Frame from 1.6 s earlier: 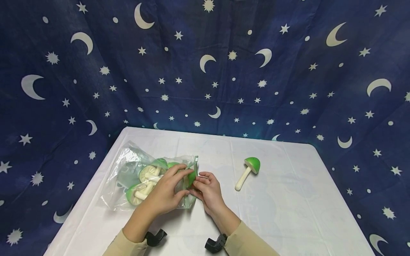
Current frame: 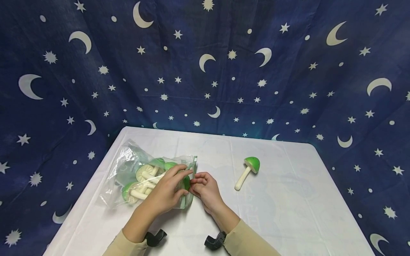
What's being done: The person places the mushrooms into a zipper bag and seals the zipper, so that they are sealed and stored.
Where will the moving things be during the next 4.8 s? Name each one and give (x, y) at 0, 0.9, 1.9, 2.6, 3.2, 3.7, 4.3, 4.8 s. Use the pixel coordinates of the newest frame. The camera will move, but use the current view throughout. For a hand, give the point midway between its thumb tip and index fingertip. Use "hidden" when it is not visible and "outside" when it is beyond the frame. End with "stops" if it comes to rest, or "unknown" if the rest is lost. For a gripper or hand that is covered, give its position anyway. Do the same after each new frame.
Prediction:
green-capped toy mushroom: (183, 186) (175, 189) (168, 191) (165, 192) stops
right hand: (194, 183) (188, 187) (187, 189) (188, 187) (194, 183) (201, 179) (215, 173) (230, 169)

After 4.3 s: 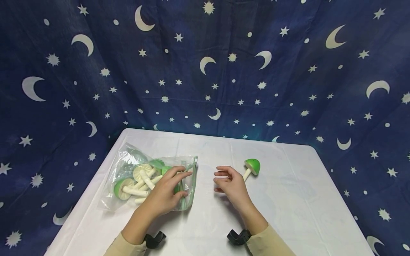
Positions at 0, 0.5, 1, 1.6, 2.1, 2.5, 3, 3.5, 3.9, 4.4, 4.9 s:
green-capped toy mushroom: (248, 172) (248, 172) (248, 172) (248, 172) (248, 172) (248, 172) (248, 172) (246, 173) (244, 173) (240, 174) (234, 175)
right hand: (216, 175) (230, 170) (243, 169) (256, 169) (262, 169) (263, 167) (260, 165) (256, 164) (254, 164) (249, 164) (242, 165)

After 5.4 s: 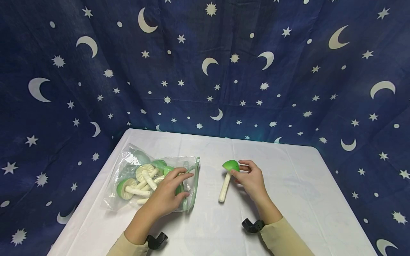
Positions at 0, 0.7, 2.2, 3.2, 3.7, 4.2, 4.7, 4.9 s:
green-capped toy mushroom: (228, 177) (216, 177) (199, 179) (193, 179) stops
right hand: (237, 167) (224, 167) (210, 173) (199, 175) stops

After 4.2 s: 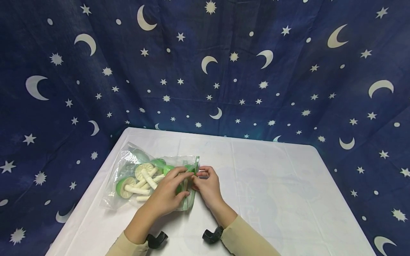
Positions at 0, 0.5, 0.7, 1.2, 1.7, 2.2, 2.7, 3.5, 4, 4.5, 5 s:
right hand: (195, 173) (195, 174) (195, 174) (197, 177) (196, 180) (199, 178) (197, 179) (200, 178) (197, 179) (198, 181) (201, 183)

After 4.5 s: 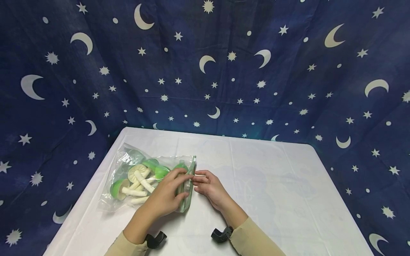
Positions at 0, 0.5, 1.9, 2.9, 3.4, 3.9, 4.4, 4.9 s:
left hand: (192, 186) (192, 186) (191, 183) (186, 179) (183, 172) (185, 164) (185, 159) (191, 152)
right hand: (196, 180) (199, 182) (187, 198) (185, 203) (188, 205) (191, 206) (194, 205) (197, 207)

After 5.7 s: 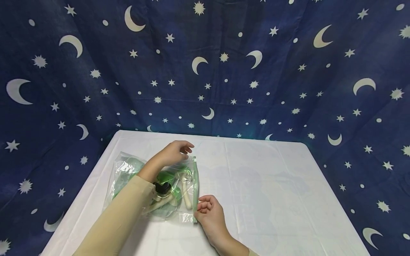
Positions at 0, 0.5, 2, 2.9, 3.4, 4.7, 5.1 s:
clear plastic zipper bag: (153, 188) (154, 188) (157, 190) (158, 192) (157, 193) (161, 194) (164, 195)
right hand: (197, 209) (198, 209) (201, 211) (205, 208) (207, 208) (213, 206) (216, 204)

